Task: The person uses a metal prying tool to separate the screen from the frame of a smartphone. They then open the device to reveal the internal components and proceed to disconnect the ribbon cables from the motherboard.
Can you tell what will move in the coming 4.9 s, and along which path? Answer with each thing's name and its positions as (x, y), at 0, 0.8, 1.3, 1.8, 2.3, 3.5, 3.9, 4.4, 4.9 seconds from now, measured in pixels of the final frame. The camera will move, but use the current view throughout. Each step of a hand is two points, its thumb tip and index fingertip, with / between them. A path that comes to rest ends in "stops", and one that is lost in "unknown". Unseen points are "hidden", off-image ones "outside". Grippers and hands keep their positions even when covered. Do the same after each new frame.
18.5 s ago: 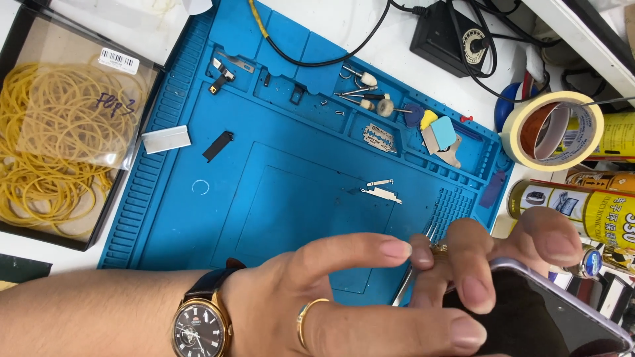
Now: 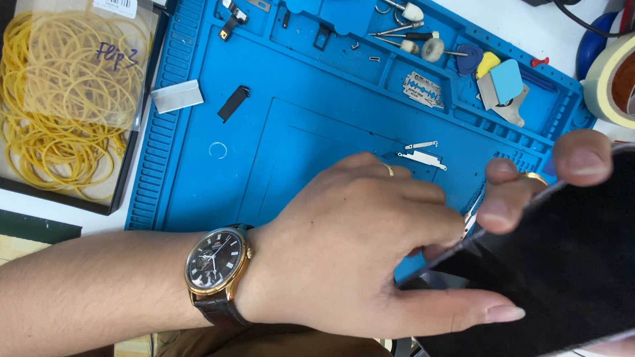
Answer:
purple foldable smartphone with open back: (546, 270) (485, 184) (543, 146) (522, 205) (520, 220) (509, 188) (467, 172) (463, 183) (459, 180)
left hand: (493, 319)/(410, 276) (481, 203)/(494, 212) (481, 219)/(525, 64) (464, 222)/(510, 114) (450, 213)/(517, 129) (485, 242)/(528, 144) (463, 154)/(524, 174) (427, 125)/(508, 181) (451, 135)/(501, 193)
right hand: outside/(576, 346) (578, 154)/(611, 73) outside (497, 266)/(605, 72) (572, 295)/(518, 84) (551, 247)/outside (548, 197)/(588, 152) (522, 182)/(538, 171) (503, 161)/(533, 157)

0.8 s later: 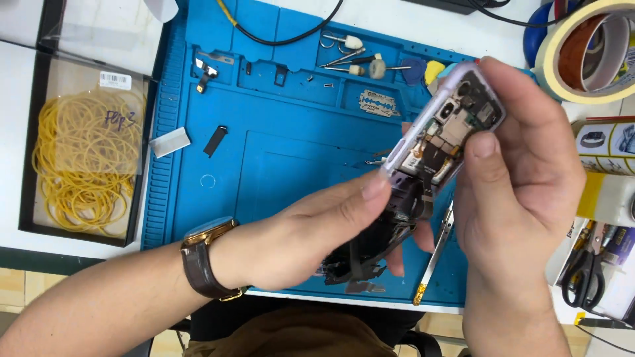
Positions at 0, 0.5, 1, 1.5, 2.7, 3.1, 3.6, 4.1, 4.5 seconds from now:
purple foldable smartphone with open back: (417, 178) (445, 140) (450, 192) (449, 205) (427, 178) (386, 170) (393, 180) (396, 178) (360, 143)
left hand: (385, 192)/(437, 202) (425, 209)/(412, 79) (420, 215)/(424, 118) (412, 209)/(429, 129) (416, 226)/(436, 140) (356, 156)/(448, 165) (340, 138)/(442, 173) (349, 143)/(436, 184) (301, 91)/(429, 117)
right hand: (487, 141)/(507, 70) (574, 209)/(512, 79) (434, 247)/(481, 73) (481, 260)/(417, 94) (486, 225)/(530, 110) (468, 181)/(497, 138) (452, 172)/(465, 161) (438, 157)/(460, 150) (445, 180)/(460, 164)

